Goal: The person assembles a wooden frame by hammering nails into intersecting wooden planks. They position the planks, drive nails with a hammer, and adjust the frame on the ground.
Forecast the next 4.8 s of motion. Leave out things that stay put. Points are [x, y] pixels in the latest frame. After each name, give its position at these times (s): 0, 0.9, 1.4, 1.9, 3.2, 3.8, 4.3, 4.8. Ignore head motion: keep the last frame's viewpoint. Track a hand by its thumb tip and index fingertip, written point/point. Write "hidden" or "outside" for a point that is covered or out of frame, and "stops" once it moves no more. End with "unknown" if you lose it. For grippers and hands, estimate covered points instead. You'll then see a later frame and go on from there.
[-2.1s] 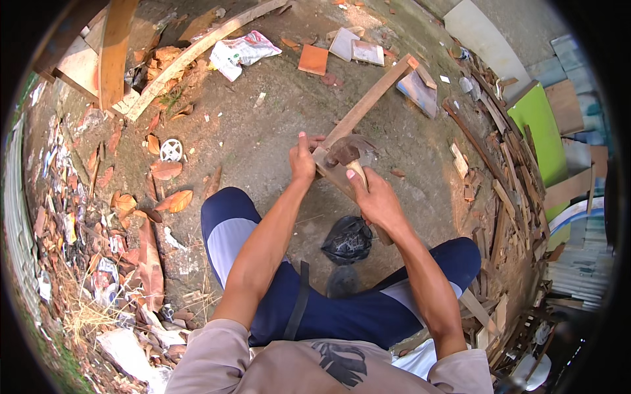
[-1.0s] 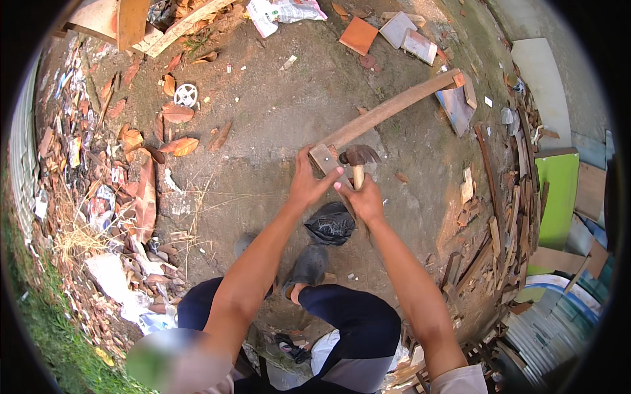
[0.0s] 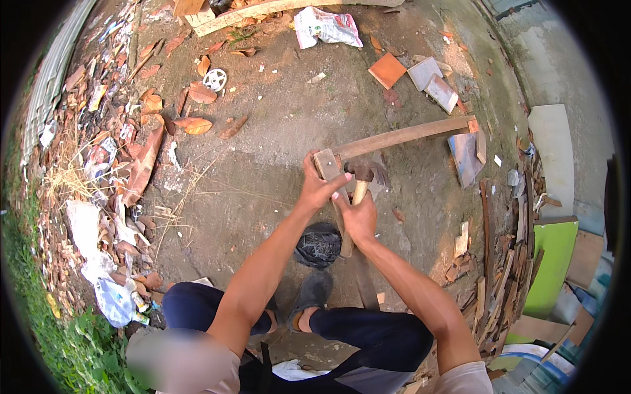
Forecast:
claw hammer with wooden handle: [361, 190] [363, 174] [374, 164] [356, 169] [413, 128] [364, 165] [369, 162] [409, 153]
left hand: [349, 176]/[316, 153] [356, 179]/[321, 146] [352, 175]/[313, 144] [353, 182]/[344, 181] [346, 187]/[335, 194] [354, 189]/[341, 194] stops
right hand: [334, 198]/[352, 199] [351, 182]/[363, 182] [357, 173]/[366, 165] [347, 179]/[358, 171] [379, 149]/[385, 131] [366, 172]/[367, 161] [370, 176]/[368, 162] [372, 160]/[378, 151]

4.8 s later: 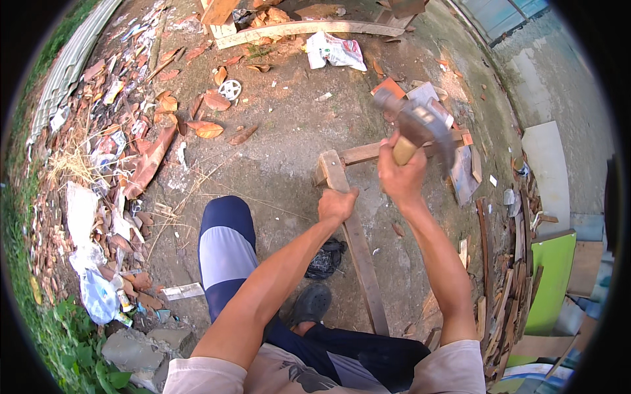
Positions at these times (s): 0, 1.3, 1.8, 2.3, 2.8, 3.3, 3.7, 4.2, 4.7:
claw hammer with wooden handle: [406, 146] [358, 148] [354, 167] [372, 194] [366, 203] [375, 217] [369, 215] [379, 200] [341, 176]
left hand: [354, 192]/[338, 200] [351, 189]/[333, 197] [352, 185]/[335, 194] [345, 170]/[326, 189] [296, 146]/[298, 152] [369, 158]/[354, 154] [357, 168]/[353, 168] [326, 156]/[333, 148] [326, 186]/[331, 154]
right hand: [373, 153]/[378, 147] [362, 167]/[361, 152] [360, 177]/[360, 164] [347, 209]/[365, 208] [346, 212]/[360, 217] [352, 226]/[372, 234] [341, 225]/[367, 228] [362, 196]/[378, 208] [334, 182]/[346, 179]

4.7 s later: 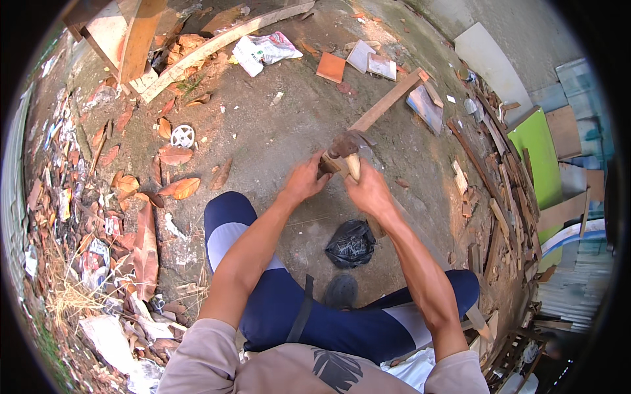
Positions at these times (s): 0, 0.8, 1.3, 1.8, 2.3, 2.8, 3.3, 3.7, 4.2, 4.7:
claw hammer with wooden handle: [352, 163] [391, 130] [368, 155] [360, 146] [382, 149] [423, 124] [380, 174] stops
left hand: [332, 178]/[319, 146] [332, 166]/[313, 144] [337, 167]/[320, 146] [337, 167]/[322, 146] [340, 171]/[327, 147] [338, 169]/[322, 149] [341, 172]/[324, 147] [339, 174]/[328, 137] [334, 173]/[327, 139] [330, 133]/[329, 133]
right hand: [350, 172]/[356, 164] [370, 142]/[376, 135] [364, 161]/[372, 148] [360, 161]/[365, 154] [373, 165]/[378, 155] [395, 140]/[399, 129] [367, 185]/[384, 178] [363, 191]/[382, 183] stops

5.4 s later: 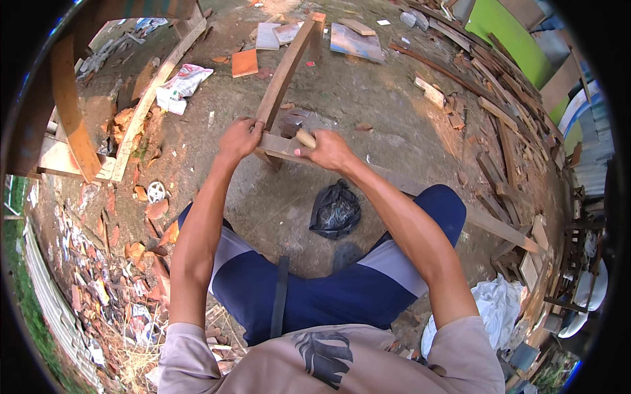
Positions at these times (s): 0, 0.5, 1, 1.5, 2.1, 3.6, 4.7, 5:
claw hammer with wooden handle: [305, 137] [314, 133] [307, 142] [316, 144] [299, 140] [308, 148] [317, 163] [316, 156]
wooden plank frame: [279, 147] [278, 149] [268, 154] [272, 155] [290, 148] [291, 141] [281, 158] [283, 159]
left hand: [261, 122]/[256, 124] [258, 116]/[251, 123] [249, 114]/[245, 135] [251, 116]/[250, 139] [271, 115]/[280, 130] [276, 99]/[291, 115] [268, 115]/[282, 130] [269, 116]/[284, 132]
right hand: [296, 154]/[314, 146] [301, 150]/[315, 147] [299, 156]/[314, 152] [306, 157]/[322, 155] [284, 151]/[302, 147] [291, 154]/[311, 155] [312, 180]/[327, 164] [301, 168]/[323, 156]

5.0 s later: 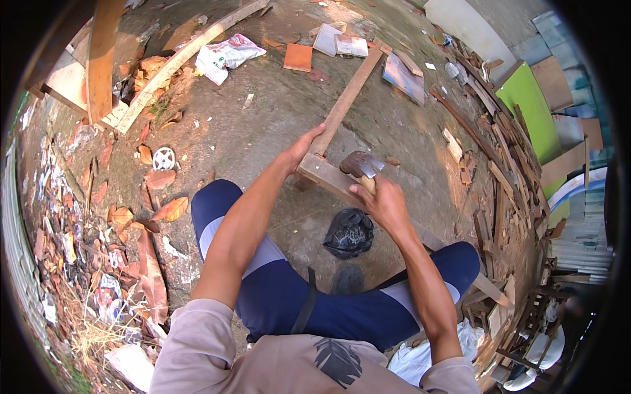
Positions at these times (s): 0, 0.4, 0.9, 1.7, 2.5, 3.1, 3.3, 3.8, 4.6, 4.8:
claw hammer with wooden handle: [367, 182] [344, 186] [344, 178] [395, 159] [359, 174] [349, 184] [376, 169] [345, 187] [366, 181] [364, 183]
wooden plank frame: [320, 170] [319, 170] [324, 169] [331, 173] [332, 177] [325, 170] [327, 173] [320, 172] [303, 181] [299, 185]
left hand: [322, 124]/[328, 143] [323, 123]/[334, 143] [328, 127]/[338, 145] [328, 125]/[336, 145] [330, 127]/[342, 145] [333, 127]/[342, 146] [327, 126]/[336, 144] [327, 127]/[336, 144] [316, 145]/[310, 151] [312, 146]/[306, 151]
right hand: [351, 189]/[371, 183] [334, 184]/[350, 181] [340, 177]/[351, 178] [370, 162]/[370, 168] [351, 171]/[358, 179] [343, 186]/[354, 189] [348, 169]/[359, 171] [337, 183]/[349, 194] [347, 197]/[368, 196] [346, 198]/[367, 198]

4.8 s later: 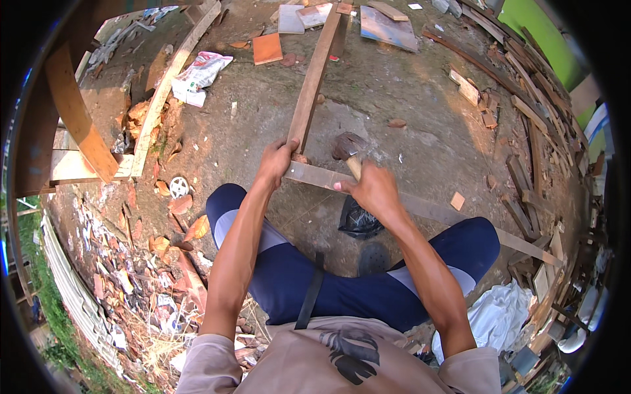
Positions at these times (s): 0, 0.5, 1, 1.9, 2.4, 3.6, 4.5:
claw hammer with wooden handle: [354, 165] [353, 165] [398, 167] [397, 174] [436, 162] [431, 156] [357, 161]
wooden plank frame: [308, 173] [308, 175] [320, 178] [322, 181] [303, 173] stops
small metal nail: hidden hidden hidden hidden hidden [349, 136] [270, 161]
left hand: [296, 140]/[296, 143] [289, 138]/[281, 139] [294, 141]/[288, 151] [298, 146]/[290, 155] [358, 160]/[352, 156] [343, 136]/[351, 135] [280, 158]/[280, 141]
right hand: [336, 188]/[363, 179] [332, 186]/[361, 180] [378, 190]/[399, 186] [381, 193]/[396, 193] [423, 163]/[427, 177] [419, 163]/[427, 172] [348, 178]/[367, 170]

